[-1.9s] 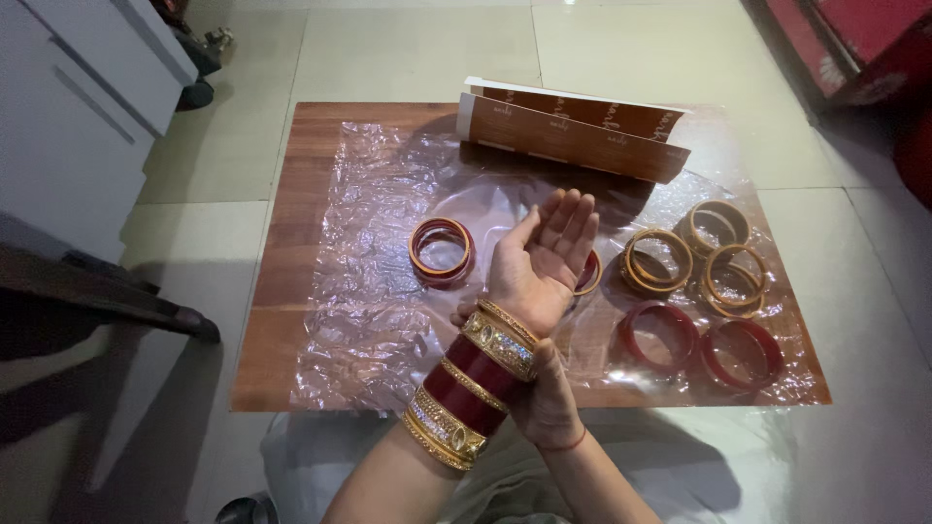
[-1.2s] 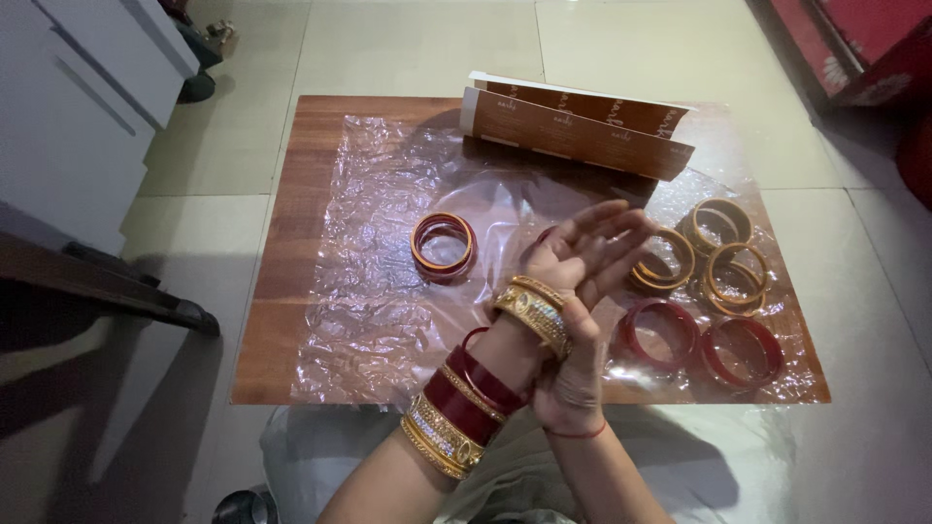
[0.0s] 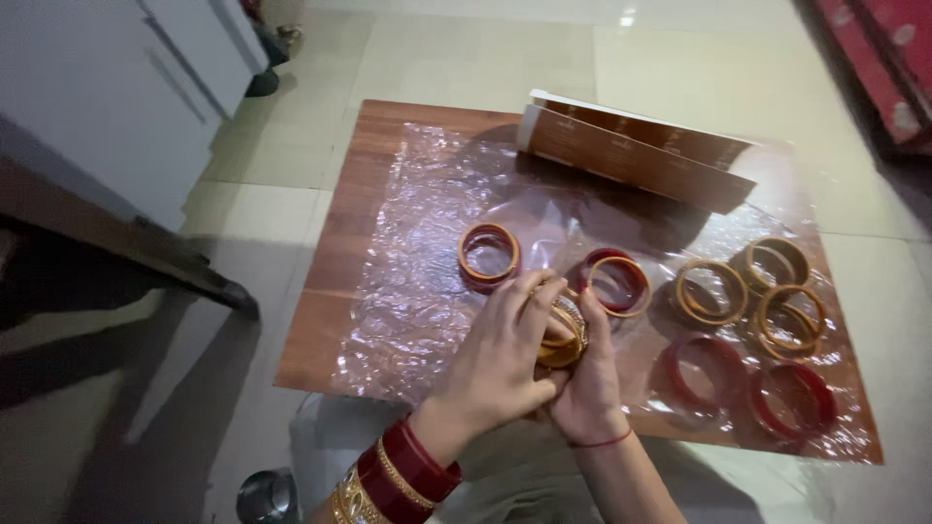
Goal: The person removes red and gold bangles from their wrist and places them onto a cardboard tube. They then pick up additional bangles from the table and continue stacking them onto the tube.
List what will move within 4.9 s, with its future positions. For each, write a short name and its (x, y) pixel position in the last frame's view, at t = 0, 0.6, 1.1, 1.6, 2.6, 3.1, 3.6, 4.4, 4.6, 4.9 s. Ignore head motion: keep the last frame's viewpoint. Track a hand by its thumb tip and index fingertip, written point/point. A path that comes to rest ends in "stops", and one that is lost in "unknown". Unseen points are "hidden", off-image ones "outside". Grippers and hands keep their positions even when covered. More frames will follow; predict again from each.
ornate gold bangle set: (558, 329) (425, 320) stops
red bangle set: (422, 457) (349, 433) (325, 431) (439, 363) (487, 346) (544, 312) (607, 290) (583, 322) (574, 334) (537, 371)
thin gold bangle: (403, 476) (340, 455) (320, 457) (434, 379) (484, 371) (501, 392) (469, 453) (437, 473) (422, 486) (380, 459)
red bangle set: (389, 489) (329, 474) (311, 477) (425, 398) (466, 404) (480, 419) (450, 469) (421, 489) (405, 501) (358, 476)
ornate gold bangle set: (358, 505) (316, 508) (296, 513) (412, 433) (448, 439) (459, 452) (423, 496) (396, 513) (371, 519) (322, 501)
left hand: (554, 378)/(557, 280) (442, 357)/(427, 288) (460, 341)/(425, 249) (466, 174)/(494, 176) (529, 196)/(546, 203) (583, 243)/(604, 226) (614, 336)/(616, 314) (574, 359)/(593, 288) (559, 374)/(585, 304) (527, 414)/(545, 338)
right hand: (592, 295)/(542, 288) (497, 316)/(483, 308) (516, 314)/(507, 300) (536, 322)/(439, 314) (543, 345)/(477, 312) (606, 306)/(534, 270) (673, 282)/(590, 287) (618, 302)/(576, 285) (601, 318)/(558, 303) (562, 346)/(515, 331)

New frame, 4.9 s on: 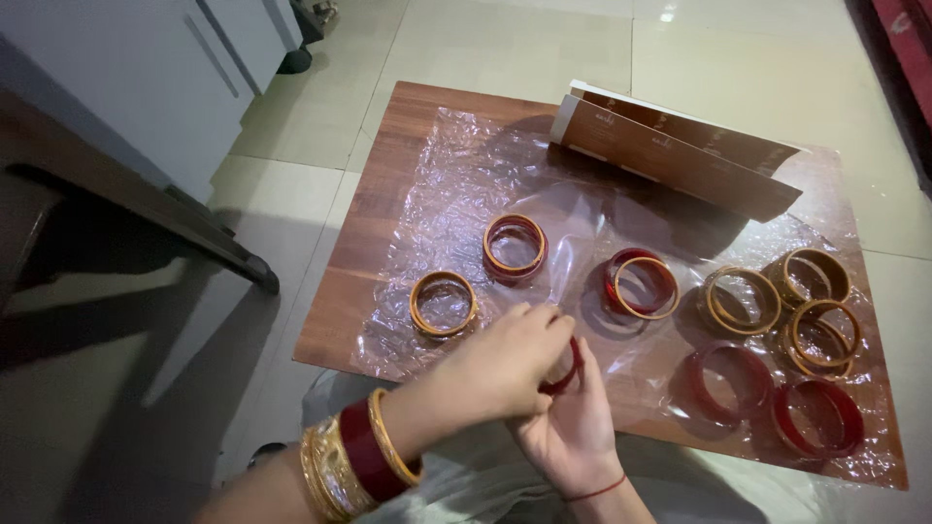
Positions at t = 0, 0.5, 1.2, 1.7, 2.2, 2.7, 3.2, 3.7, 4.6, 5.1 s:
red bangle set: (558, 364) (538, 344) (518, 335) stops
thin gold bangle: (393, 437) (405, 399) (391, 392) (505, 349) (538, 336) (561, 315) (590, 304) (673, 325) (544, 348) (544, 348)
red bangle set: (371, 451) (385, 415) (375, 410) (490, 364) (524, 349) (545, 336) (538, 366) (421, 387) (476, 361) (527, 379)
ornate gold bangle set: (335, 472) (351, 441) (346, 441) (465, 397) (495, 376) (517, 374) (506, 400) (394, 426) (444, 406) (484, 432)
left hand: (543, 406)/(567, 332) (519, 372)/(546, 311) (586, 358)/(580, 285) (603, 152)/(623, 165) (609, 172)/(624, 186) (611, 211)/(619, 220) (634, 260)/(656, 241) (583, 308)/(612, 288) (526, 202)/(534, 203) (619, 217)/(631, 213)
right hand: (583, 342)/(536, 322) (574, 344)/(500, 330) (527, 399)/(490, 370) (520, 377)/(475, 330) (525, 358)/(531, 320) (597, 330)/(549, 306) (649, 324)/(583, 293) (670, 336)/(679, 307) (541, 416)/(585, 318) (554, 407)/(504, 327)

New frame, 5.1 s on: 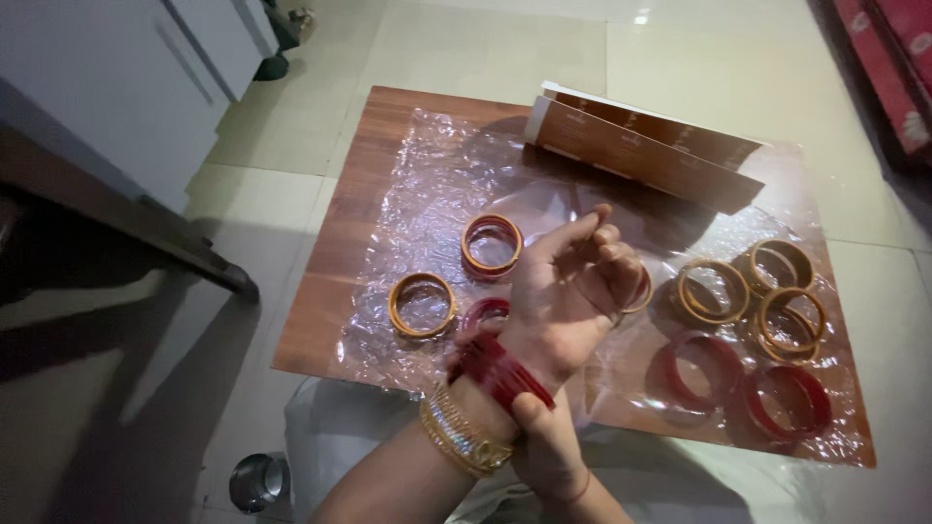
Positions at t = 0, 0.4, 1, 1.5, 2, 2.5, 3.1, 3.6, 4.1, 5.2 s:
red bangle set: (502, 376) (508, 372) (521, 364) (581, 315) (668, 312) (591, 364) stops
ornate gold bangle set: (463, 431) (467, 430) (464, 433) (463, 440) (387, 484) (371, 428) (474, 402) (538, 372) (613, 347) (583, 325)
left hand: (589, 216)/(600, 212) (585, 215)/(594, 215) (581, 217)/(582, 227) (625, 281)/(649, 246) (583, 342)/(598, 321) (483, 224)/(492, 224) (582, 164)/(591, 162) (630, 213)/(646, 206) (666, 332)/(689, 298) (623, 334)/(631, 318)
right hand: (527, 401)/(481, 326) (567, 400)/(505, 327) (535, 408)/(523, 322) (631, 321)/(564, 289) (651, 323)/(661, 311) (558, 389)/(595, 363) (515, 451)/(529, 349) (555, 377)/(540, 330) (651, 351)/(603, 305) (635, 344)/(589, 302)

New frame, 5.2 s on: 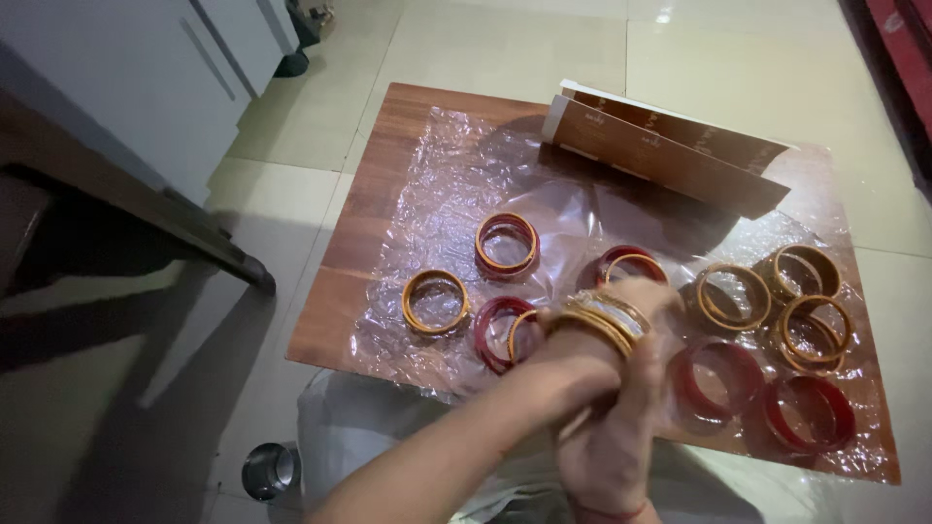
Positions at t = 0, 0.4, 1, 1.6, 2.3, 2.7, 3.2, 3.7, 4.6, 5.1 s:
brown cardboard tube: (664, 150) (664, 150) (664, 150) (687, 139) (760, 37) (826, 49) (732, 153) (645, 179) (639, 90) (643, 97)
ornate gold bangle set: (600, 320) (583, 270) (643, 221) (588, 224) (579, 236) stops
left hand: (640, 332)/(649, 317) (582, 291)/(575, 284) (479, 323)/(492, 298) (609, 176)/(669, 77) (631, 108)/(637, 17) (669, 241)/(626, 134) (640, 216)/(652, 127) (609, 231)/(670, 143) (689, 84)/(643, 31) (669, 124)/(664, 38)
right hand: (653, 342)/(606, 298) (600, 263)/(542, 262) (615, 241)/(620, 226) (549, 294)/(573, 264) (596, 275)/(611, 240) (655, 190)/(745, 114) (668, 277)/(640, 210) (630, 297)/(609, 210) (578, 148)/(608, 117) (582, 190)/(663, 97)

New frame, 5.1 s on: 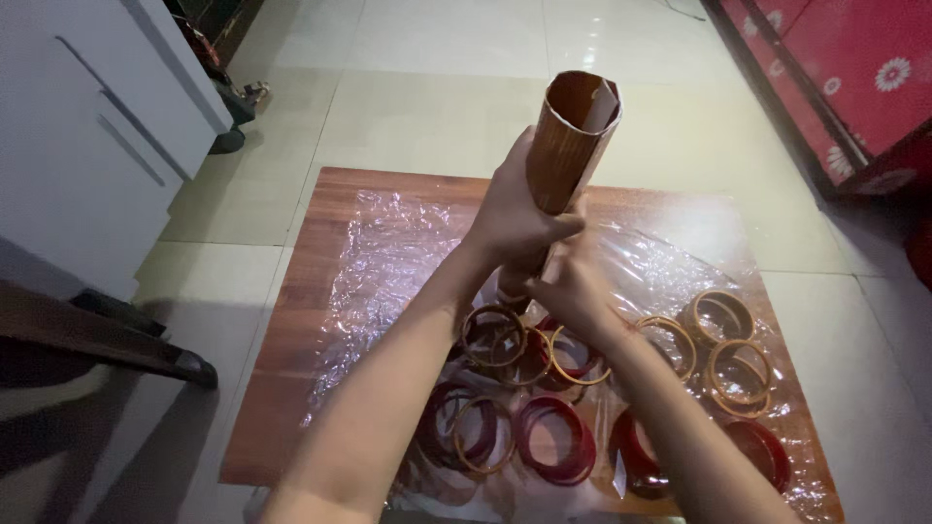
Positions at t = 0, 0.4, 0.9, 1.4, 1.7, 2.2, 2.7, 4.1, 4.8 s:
brown cardboard tube: (553, 196) (549, 203) (549, 200) (548, 196) (552, 199) (547, 212) stops
ornate gold bangle set: (499, 342) (494, 347) (560, 340) (580, 92) (578, 106) (560, 168) hidden (515, 310) (515, 310)
red bangles with one gold bangle: (575, 351) (575, 351) (575, 351) (575, 351) (575, 351) (575, 351) (575, 351) (566, 339) (597, 128)
left hand: (581, 219)/(564, 144) (577, 226)/(559, 154) (583, 219)/(563, 154) (582, 215)/(563, 158) (584, 226)/(564, 155) (585, 220)/(555, 146) (515, 299)/(515, 190) (575, 233)/(540, 164) (585, 238)/(532, 164)
right hand: (515, 276)/(572, 193) (524, 382)/(503, 351) (582, 382)/(565, 350) (611, 151)/(617, 103) (602, 165)/(593, 124) (556, 167)/(591, 73) (514, 295)/(514, 244) (588, 377)/(573, 357) (609, 181)/(617, 157)

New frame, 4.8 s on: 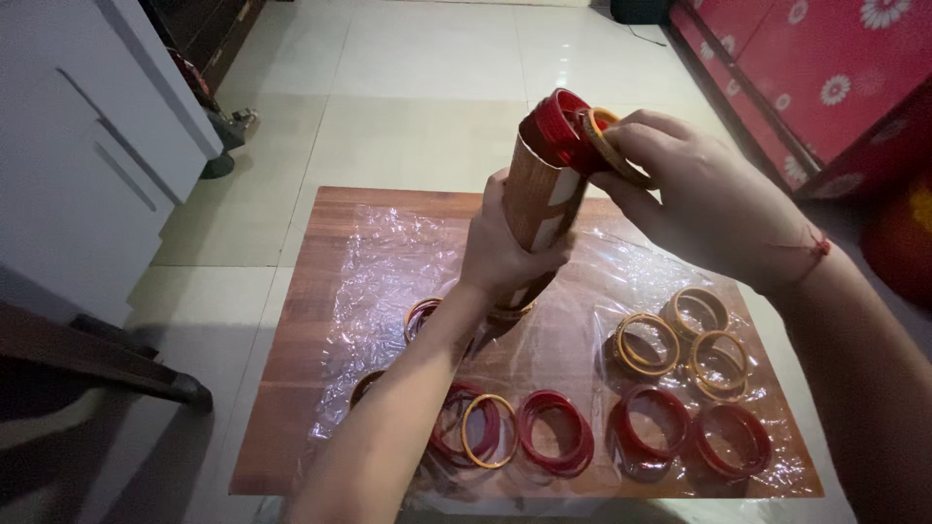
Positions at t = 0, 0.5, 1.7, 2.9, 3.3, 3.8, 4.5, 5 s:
red bangles with one gold bangle: (585, 137) (578, 142) (547, 177) (545, 180) (553, 173) (553, 176) (551, 179) (532, 186)
right hand: (597, 184)/(604, 162) (593, 197)/(581, 166) (581, 183)/(562, 150) (587, 203)/(576, 144) (557, 185)/(565, 111) (548, 193)/(567, 101) (563, 179)/(561, 117) (562, 180)/(548, 149)

